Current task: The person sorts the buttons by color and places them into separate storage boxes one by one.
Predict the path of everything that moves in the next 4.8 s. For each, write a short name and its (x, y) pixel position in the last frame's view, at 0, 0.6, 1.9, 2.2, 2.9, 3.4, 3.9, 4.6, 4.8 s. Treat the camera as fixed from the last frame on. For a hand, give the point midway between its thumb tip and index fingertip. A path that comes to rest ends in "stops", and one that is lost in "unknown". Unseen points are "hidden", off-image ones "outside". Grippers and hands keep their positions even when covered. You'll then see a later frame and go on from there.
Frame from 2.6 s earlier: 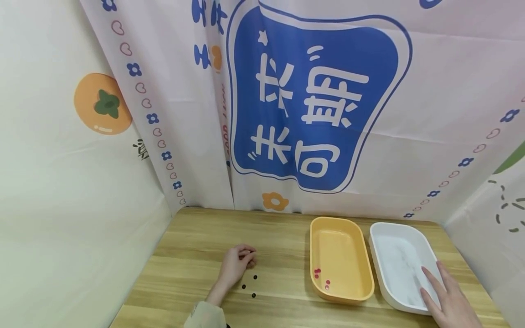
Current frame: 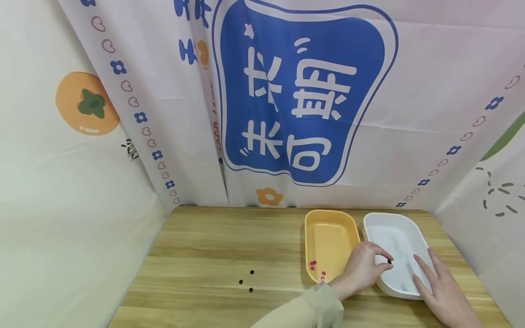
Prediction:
small black button: (252, 272) (252, 272) (252, 272) (252, 272) hidden hidden hidden (260, 238) (269, 236)
left hand: (385, 262) (387, 260) (265, 250) (252, 260) (245, 268) (240, 264) (236, 252) (257, 239) (266, 236)

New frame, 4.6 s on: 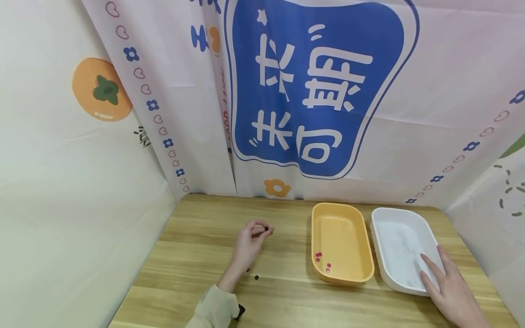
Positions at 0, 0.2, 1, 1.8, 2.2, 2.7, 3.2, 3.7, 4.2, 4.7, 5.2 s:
small black button: (267, 229) (275, 227) (337, 235) (392, 254) (402, 259) (402, 255) stops
left hand: (263, 229) (273, 227) (332, 235) (385, 255) (395, 260) (399, 261) (359, 247) (277, 249) (244, 260) (241, 266) (241, 265)

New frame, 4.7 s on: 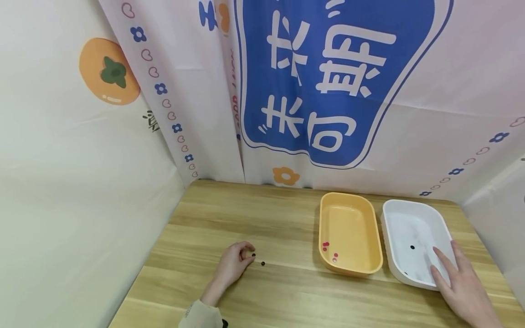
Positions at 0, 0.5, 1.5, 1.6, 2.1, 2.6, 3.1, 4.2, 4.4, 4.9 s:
small black button: (253, 255) hidden hidden hidden (242, 236) (258, 236) (273, 235) (319, 233) (332, 232) (376, 243)
left hand: (248, 254) (247, 253) (241, 244) (241, 243) (238, 237) (253, 236) (268, 234) (315, 233) (328, 233) (371, 242)

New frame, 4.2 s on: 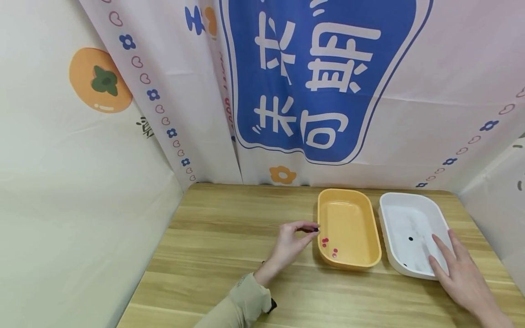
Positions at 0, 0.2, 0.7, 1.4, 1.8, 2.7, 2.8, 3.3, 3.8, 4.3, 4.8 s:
small black button: (316, 230) (329, 229) (373, 237) (403, 245) (411, 249) (419, 239) stops
left hand: (312, 230) (325, 229) (368, 237) (397, 246) (405, 250) (372, 256) (355, 252) (280, 246) (260, 252) (259, 259) (259, 260)

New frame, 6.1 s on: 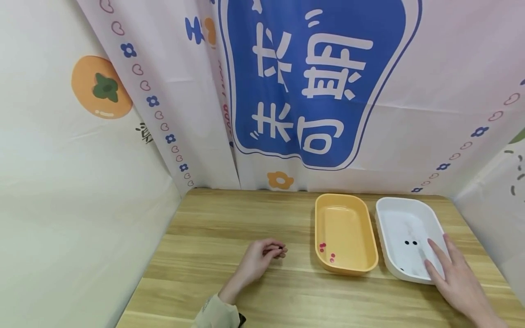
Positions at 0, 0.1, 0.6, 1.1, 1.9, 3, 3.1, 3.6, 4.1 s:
small black button: (281, 248) (285, 245) (305, 231) (336, 231) (392, 242) (397, 262) stops
left hand: (276, 248) (278, 244) (301, 233) (332, 231) (385, 242) (378, 239) (366, 237) (331, 240) (331, 242)

